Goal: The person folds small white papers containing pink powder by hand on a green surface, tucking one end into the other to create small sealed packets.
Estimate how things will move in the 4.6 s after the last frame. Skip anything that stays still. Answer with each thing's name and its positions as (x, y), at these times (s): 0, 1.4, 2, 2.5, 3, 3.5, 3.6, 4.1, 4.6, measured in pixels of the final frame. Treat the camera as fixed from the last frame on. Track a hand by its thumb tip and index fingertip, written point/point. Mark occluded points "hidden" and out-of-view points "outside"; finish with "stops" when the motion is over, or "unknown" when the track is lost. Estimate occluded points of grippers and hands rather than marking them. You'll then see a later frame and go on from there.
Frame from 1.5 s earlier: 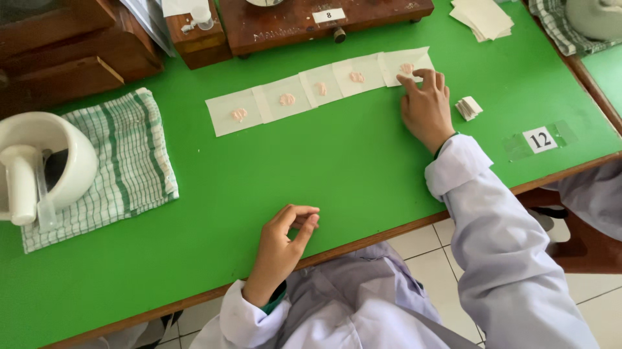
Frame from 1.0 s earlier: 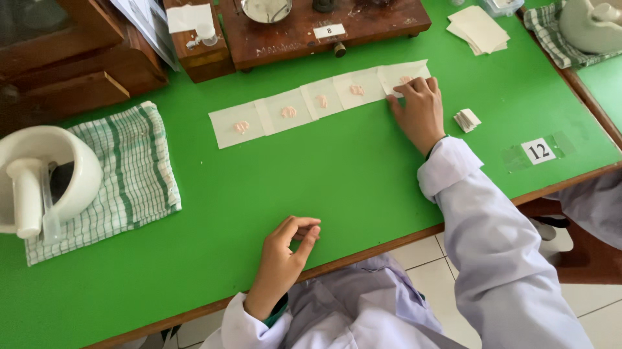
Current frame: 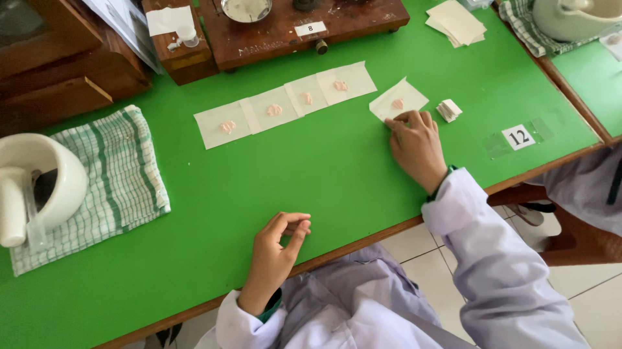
white paper with pink powder: (398, 103) (332, 191) (320, 214) (318, 228) (314, 229) (313, 224) (313, 222) (321, 216) (320, 211)
left hand: (307, 226)/(311, 222) (316, 223)/(318, 217) (316, 265)/(314, 243) (315, 270)/(315, 254) (318, 268)/(313, 251) (315, 250)/(314, 238) (315, 247)/(317, 232) (301, 243)/(309, 232) (297, 237)/(294, 228)
right hand: (396, 132)/(388, 120) (346, 224)/(342, 219) (341, 260)/(336, 242) (343, 259)/(342, 256) (343, 257)/(338, 252) (342, 245)/(341, 242) (344, 242)/(341, 241) (336, 251)/(336, 244) (313, 248)/(313, 241)

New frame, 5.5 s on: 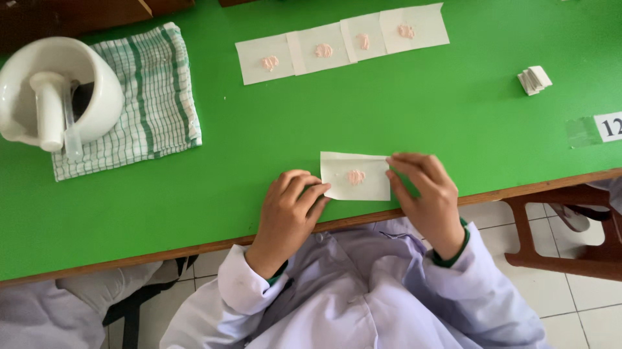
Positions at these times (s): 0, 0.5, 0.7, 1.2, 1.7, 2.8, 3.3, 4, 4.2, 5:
left hand: (327, 196)/(329, 189) (328, 194)/(330, 190) (327, 194)/(329, 191) (327, 194)/(329, 191) (327, 194)/(331, 191) (327, 195)/(330, 194) (328, 197)/(330, 194) (328, 196)/(330, 193) (329, 196)/(331, 192) (334, 182)/(331, 182)
right hand: (391, 172)/(388, 165) (362, 158)/(357, 152) (361, 160)/(359, 158) (363, 168)/(359, 167) (361, 173)/(342, 171) (363, 174)/(350, 177) (360, 171)/(344, 178) (383, 182)/(369, 180) (368, 200)/(370, 186) (367, 193)/(369, 180)

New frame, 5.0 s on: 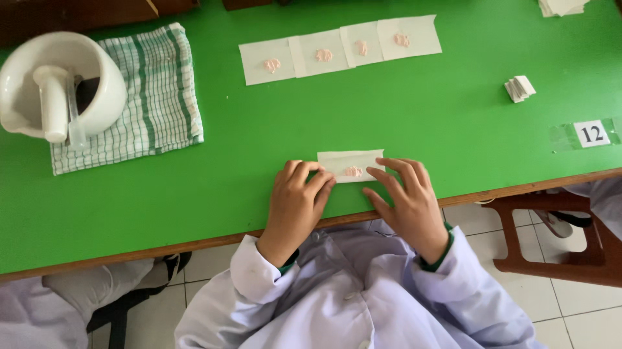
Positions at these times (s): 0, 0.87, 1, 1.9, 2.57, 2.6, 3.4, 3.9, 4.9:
white paper with pink powder: (351, 167) (353, 161) (352, 159) (351, 154) stops
left hand: (333, 179)/(330, 179) (333, 172)/(326, 145) (333, 169)/(325, 144) (336, 161)/(326, 145) (331, 161)/(326, 151) (331, 161)/(326, 150) (333, 171)/(331, 145) (350, 188)/(342, 160) (325, 169)/(327, 154)
right hand: (365, 189)/(367, 177) (333, 209)/(339, 179) (333, 208)/(339, 177) (337, 197)/(341, 174) (342, 186)/(347, 163) (343, 185)/(347, 162) stops

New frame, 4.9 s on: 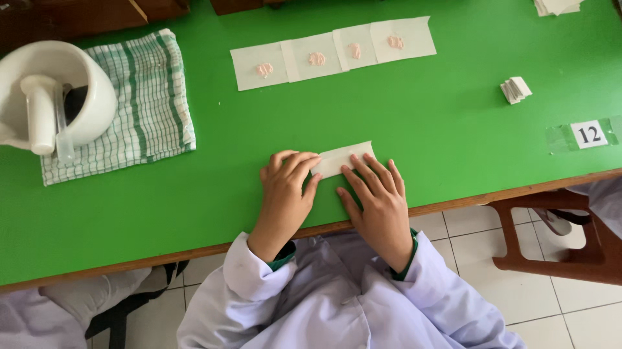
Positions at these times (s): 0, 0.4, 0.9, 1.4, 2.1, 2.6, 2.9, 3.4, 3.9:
white paper with pink powder: (341, 160) (341, 157) (342, 159) (340, 161) (339, 168) (329, 170) stops
left hand: (319, 176)/(321, 162) (338, 186)/(341, 168) (356, 207)/(340, 169) (347, 212)/(332, 173) (338, 220)/(325, 180) (337, 223)/(325, 179) stops

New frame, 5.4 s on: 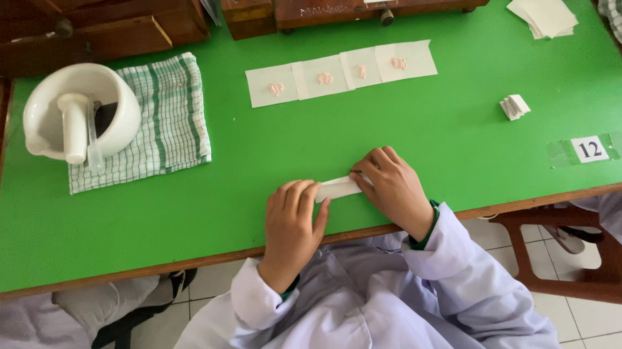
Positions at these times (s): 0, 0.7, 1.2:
left hand: (331, 202)/(321, 185) (339, 195)/(342, 185) (339, 193)/(340, 185)

